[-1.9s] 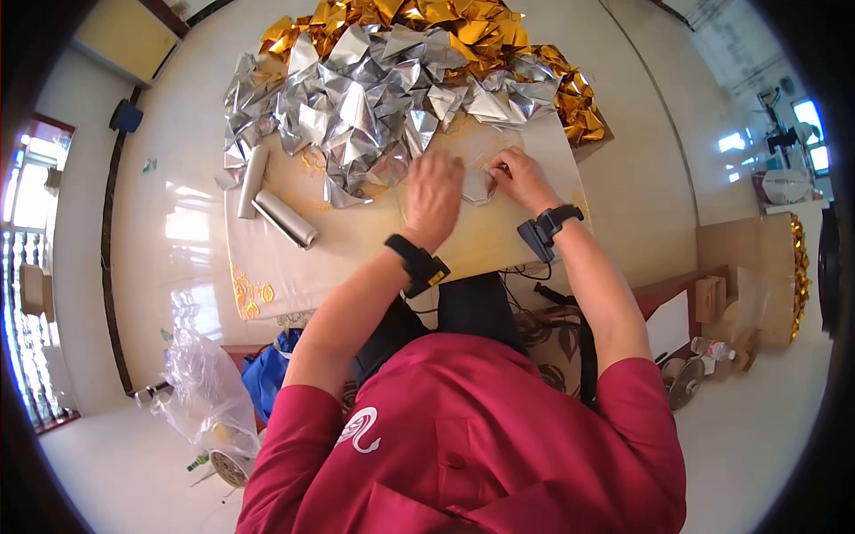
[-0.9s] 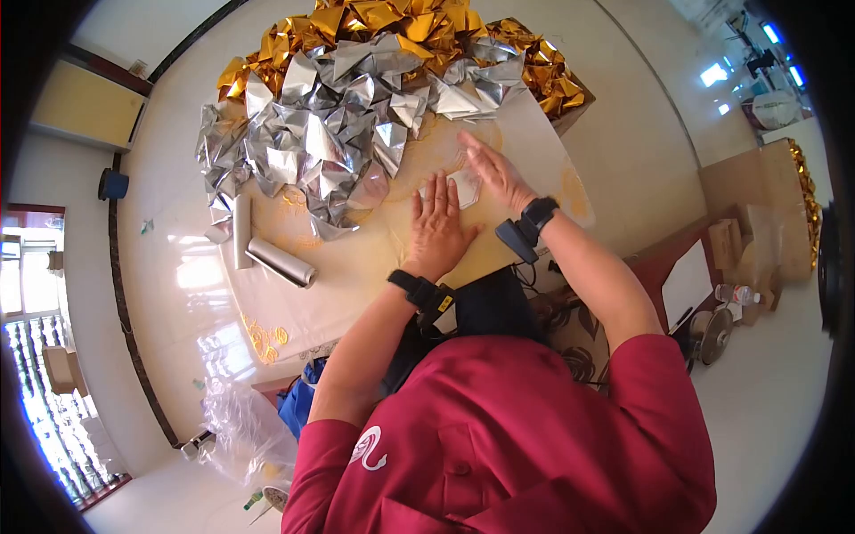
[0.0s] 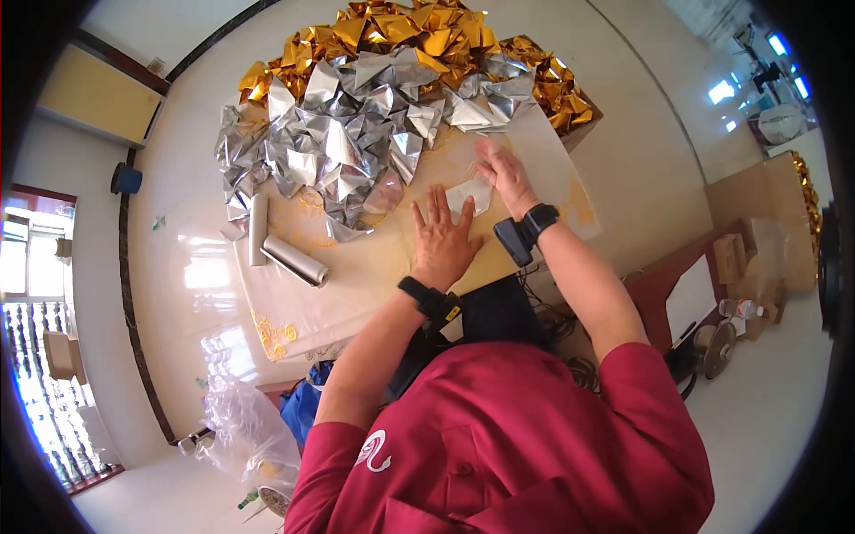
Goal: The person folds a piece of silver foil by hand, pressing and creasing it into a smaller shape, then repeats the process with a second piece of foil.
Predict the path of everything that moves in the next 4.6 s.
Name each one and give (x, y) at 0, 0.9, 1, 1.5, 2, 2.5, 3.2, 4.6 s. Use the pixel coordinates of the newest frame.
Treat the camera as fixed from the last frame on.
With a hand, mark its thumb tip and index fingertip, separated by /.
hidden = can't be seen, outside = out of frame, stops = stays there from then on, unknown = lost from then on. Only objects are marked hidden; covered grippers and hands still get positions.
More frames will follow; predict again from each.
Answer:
folded silver foil piece: (470, 116) (460, 114) (460, 113) (466, 115) (466, 106) (457, 176) (458, 190) (477, 196)
left hand: (481, 237)/(466, 197) (499, 236)/(472, 195) (499, 237)/(472, 194) (497, 237)/(471, 192) (497, 237)/(470, 191) (494, 239)/(471, 208) (446, 198)/(429, 170) (479, 218)/(464, 181)
right hand: (493, 146)/(479, 142) (464, 123)/(490, 113) (464, 123)/(489, 113) (474, 124)/(490, 123) (468, 116)/(475, 120) (475, 179)/(477, 177) (469, 198)/(472, 186) (480, 205)/(468, 170)

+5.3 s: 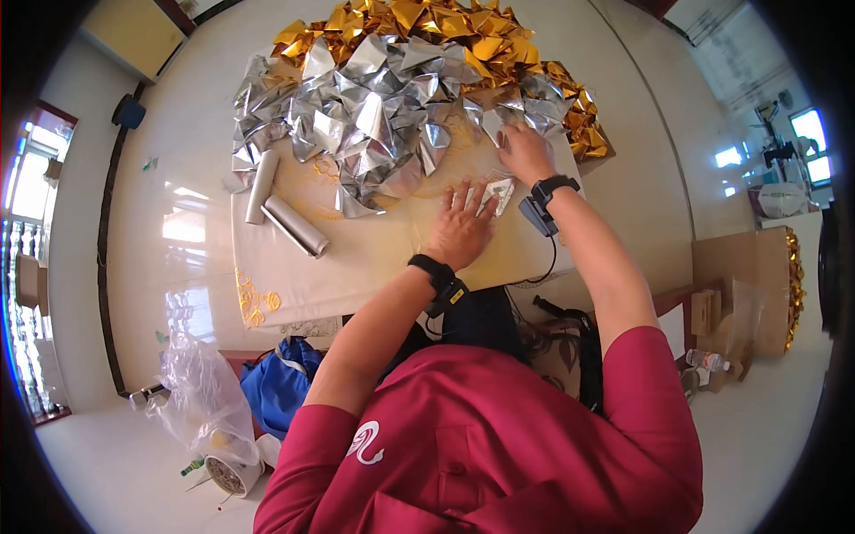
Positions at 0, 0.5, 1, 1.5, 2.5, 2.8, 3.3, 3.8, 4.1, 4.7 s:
flattened silver foil stack: (497, 195) (499, 194) (492, 209) (485, 211) (486, 208) (486, 214) (486, 212) (488, 203) stops
folded silver foil piece: (494, 125) (506, 130) (478, 195) (477, 192) (487, 191) (478, 200) (475, 204) (488, 202) (489, 200) hidden
left hand: (490, 228)/(492, 197) (491, 228)/(494, 196) (493, 230)/(493, 202) (491, 231)/(483, 217) (488, 231)/(485, 209) (490, 230)/(490, 197) (435, 205)/(441, 186) (477, 221)/(468, 185) (491, 221)/(471, 182) (491, 222)/(482, 185)
right hand: (501, 149)/(505, 137) (521, 142)/(519, 138) (519, 195)/(510, 188) (497, 193)/(500, 180) (485, 179)/(484, 176) (476, 189)/(471, 189) (476, 191)/(471, 192) (486, 177)/(486, 176) (496, 178)/(499, 175) (503, 213)/(497, 182)

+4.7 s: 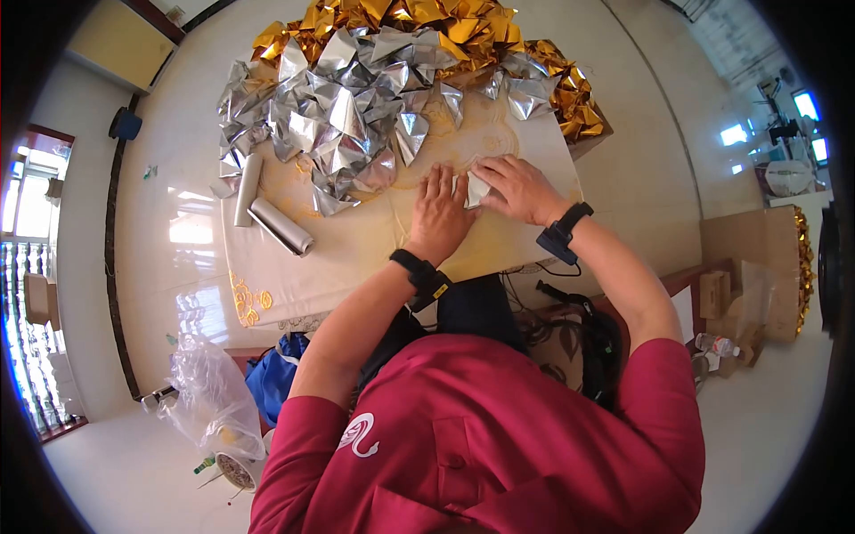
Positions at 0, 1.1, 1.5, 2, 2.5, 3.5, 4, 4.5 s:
flattened silver foil stack: (476, 190) (471, 254) (469, 202) (465, 204) (468, 205) (460, 194) (452, 194) (454, 200)
left hand: (475, 209)/(463, 171) (453, 261)/(455, 245) (457, 212)/(447, 194) (457, 217)/(446, 186) (455, 209)/(456, 193) (443, 195)/(439, 189) (441, 201)/(435, 200) (446, 205)/(442, 207)
right hand: (486, 199)/(478, 167) (487, 257)/(484, 242) (477, 206)/(479, 179) (479, 206)/(475, 186) (474, 210)/(470, 185) (480, 223)/(471, 173) (476, 211)/(476, 199) (472, 205)/(469, 193)

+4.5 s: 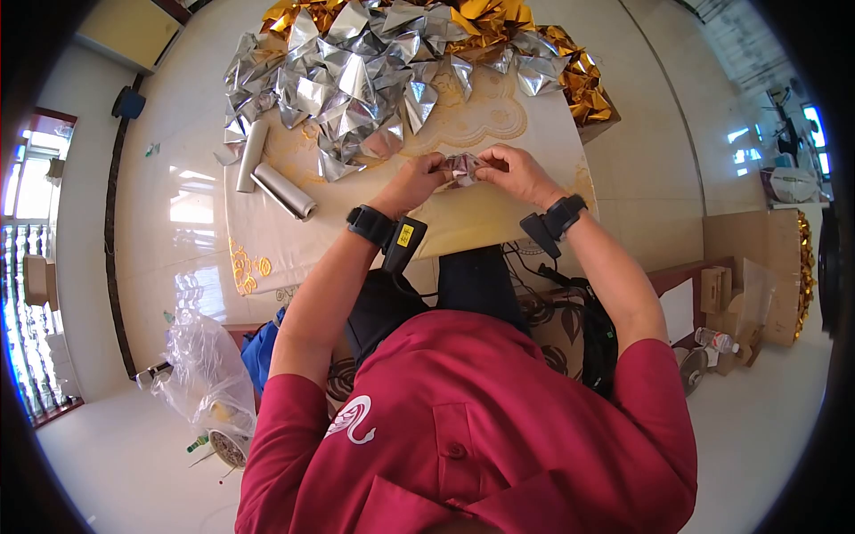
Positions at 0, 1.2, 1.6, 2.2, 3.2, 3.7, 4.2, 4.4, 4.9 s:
flattened silver foil stack: (461, 168) (473, 149) (481, 144) (469, 139) (430, 136) (445, 143) (456, 152) stops
left hand: (453, 172)/(449, 175) (448, 156)/(437, 176) (470, 162)/(465, 175) (452, 168)/(463, 176) (399, 181)/(392, 168) (425, 180)/(413, 169) (444, 188)/(439, 182) (432, 181)/(432, 176) (425, 177)/(430, 171)
right hand: (479, 173)/(476, 161) (495, 148)/(488, 146) (500, 115)/(495, 114) (483, 91)/(476, 88) (467, 93)/(467, 90) (478, 101)/(478, 97) (490, 112)/(492, 105) (499, 115)/(499, 110) (489, 116)/(489, 113)

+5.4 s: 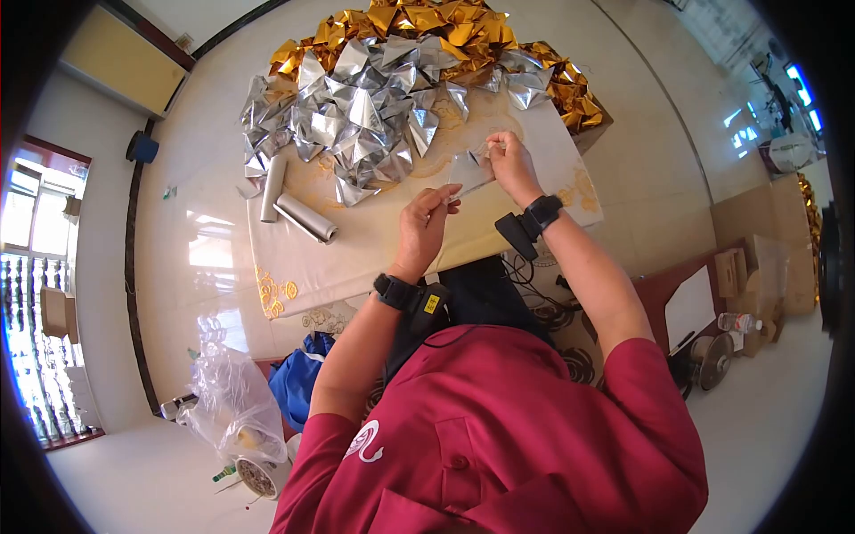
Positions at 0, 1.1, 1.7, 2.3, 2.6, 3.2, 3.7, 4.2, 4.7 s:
flattened silver foil stack: (469, 172) (477, 170) (475, 189) (477, 201) (476, 202) (474, 205) (472, 204) (457, 182) (466, 190)
left hand: (447, 199)/(453, 182) (433, 194)/(436, 186) (438, 208)/(440, 197) (446, 222)/(452, 210) (446, 223)/(453, 210) (444, 225)/(451, 214) (439, 223)/(444, 210) (431, 194)/(433, 187) (436, 194)/(439, 200)
right hand: (491, 142)/(489, 140) (499, 144)/(486, 146) (500, 173)/(491, 174) (499, 185)/(494, 175) (498, 187)/(494, 176) (496, 194)/(492, 181) (503, 198)/(495, 192) (485, 181)/(487, 173) (489, 177)/(495, 176)

